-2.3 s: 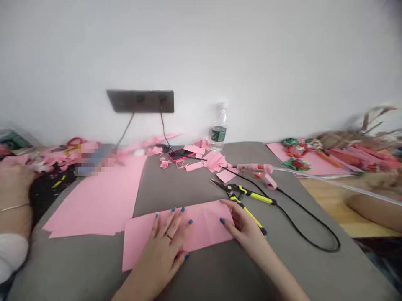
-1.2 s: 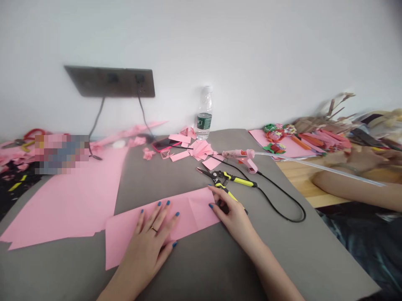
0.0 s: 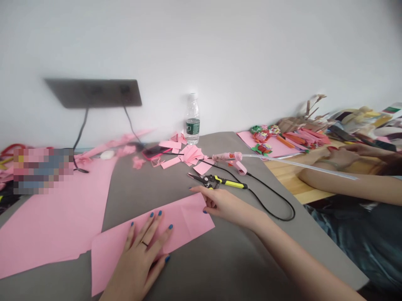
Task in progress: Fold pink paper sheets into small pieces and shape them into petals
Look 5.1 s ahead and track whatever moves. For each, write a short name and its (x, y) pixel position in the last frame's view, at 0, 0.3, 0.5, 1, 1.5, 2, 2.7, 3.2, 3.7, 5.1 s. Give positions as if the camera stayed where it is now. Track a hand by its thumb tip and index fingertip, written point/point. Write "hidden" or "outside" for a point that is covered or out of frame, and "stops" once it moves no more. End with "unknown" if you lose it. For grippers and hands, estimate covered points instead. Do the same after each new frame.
creased pink paper sheet: (154, 234) (154, 234) (155, 235) (154, 235) (155, 234) (155, 234) (154, 235) (154, 233) (156, 211) (165, 213)
left hand: (159, 248)/(173, 227) (158, 247)/(172, 226) (158, 249)/(172, 227) (158, 248)/(173, 228) (157, 249)/(172, 229) (158, 248)/(172, 227) (157, 249)/(174, 230) (156, 247)/(171, 231) (148, 228)/(161, 221) (144, 235)/(159, 223)
right hand: (208, 207)/(190, 191) (206, 208)/(191, 188) (207, 210)/(191, 188) (207, 208)/(189, 192) (206, 209)/(188, 194) (209, 214)/(189, 190) (209, 214)/(189, 189) (207, 214)/(194, 189) (209, 214)/(197, 188) (163, 221)/(140, 217)

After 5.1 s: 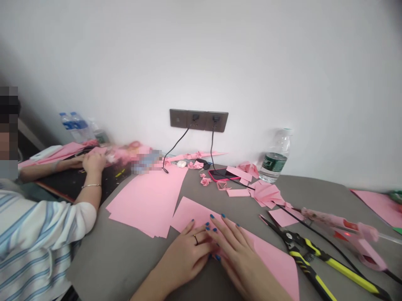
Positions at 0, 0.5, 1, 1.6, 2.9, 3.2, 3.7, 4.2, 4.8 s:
creased pink paper sheet: (232, 243) (228, 240) (230, 242) (231, 241) (228, 242) (229, 242) (229, 242) (225, 238) (224, 234)
left hand: (206, 252)/(222, 249) (183, 229)/(194, 222) (177, 224)/(182, 208) (177, 226)/(187, 223) (188, 258)/(197, 234) (188, 258)/(197, 234) (189, 258)/(198, 235) (189, 257)/(203, 239) (192, 254)/(202, 241)
right hand: (227, 250)/(207, 230) (218, 246)/(208, 223) (215, 249)/(206, 225) (217, 249)/(202, 226) (216, 250)/(203, 227) (215, 251)/(202, 227) (216, 251)/(203, 228) (218, 263)/(204, 233) (237, 282)/(218, 248)

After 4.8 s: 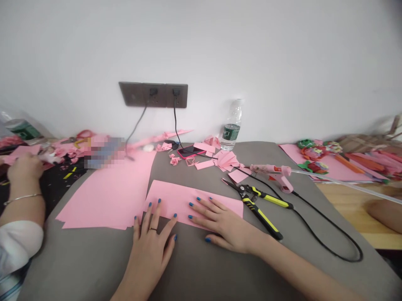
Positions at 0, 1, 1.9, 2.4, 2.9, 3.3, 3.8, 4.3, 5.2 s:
left hand: (167, 232)/(176, 217) (181, 210)/(194, 192) (191, 208)/(193, 192) (193, 205)/(197, 192) (186, 208)/(190, 191) (185, 211)/(191, 191) (184, 209)/(189, 193) (167, 208)/(172, 187) (154, 198)/(159, 179)
right hand: (207, 238)/(189, 218) (234, 244)/(216, 229) (212, 205)/(197, 193) (219, 202)/(202, 193) (256, 213)/(237, 203) (244, 212)/(235, 202) (215, 210)/(208, 195) (215, 211)/(208, 194) (196, 207)/(193, 190)

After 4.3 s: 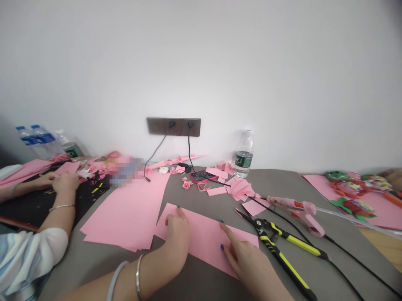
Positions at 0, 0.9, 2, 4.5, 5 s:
creased pink paper sheet: (205, 237) (204, 239) (211, 242) (212, 218) (211, 226)
left hand: (178, 234)/(184, 212) (166, 221)/(172, 201) (165, 223)/(172, 202) (183, 196)/(190, 196) (182, 191)/(187, 195)
right hand: (229, 246)/(222, 225) (208, 238)/(205, 218) (246, 250)/(239, 233) unknown

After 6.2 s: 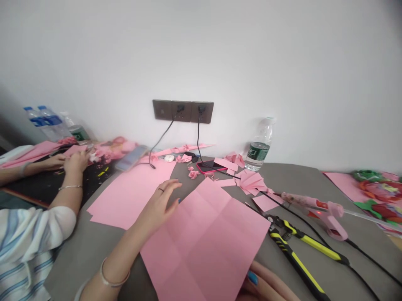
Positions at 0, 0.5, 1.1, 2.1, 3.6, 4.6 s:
creased pink paper sheet: (205, 242) (203, 244) (205, 241) (206, 225) (221, 228) (233, 240)
left hand: (176, 198)/(183, 187) (212, 283)/(220, 244) (201, 271)/(215, 269) (189, 187)/(191, 179) (180, 198)/(181, 194) (222, 196)/(210, 214)

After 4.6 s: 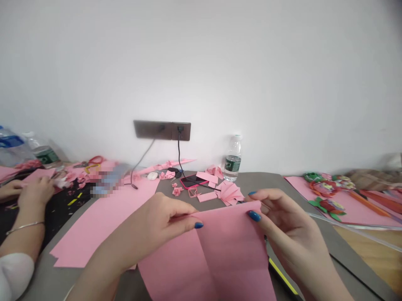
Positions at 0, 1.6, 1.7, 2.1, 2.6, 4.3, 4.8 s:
creased pink paper sheet: (210, 263) (191, 224) (191, 222) (187, 217) (192, 215) (217, 201) (187, 215)
right hand: (252, 207)/(250, 199) (190, 190)/(189, 194) (190, 190)/(189, 194) (204, 179)/(209, 182) (192, 166)/(199, 174) unknown

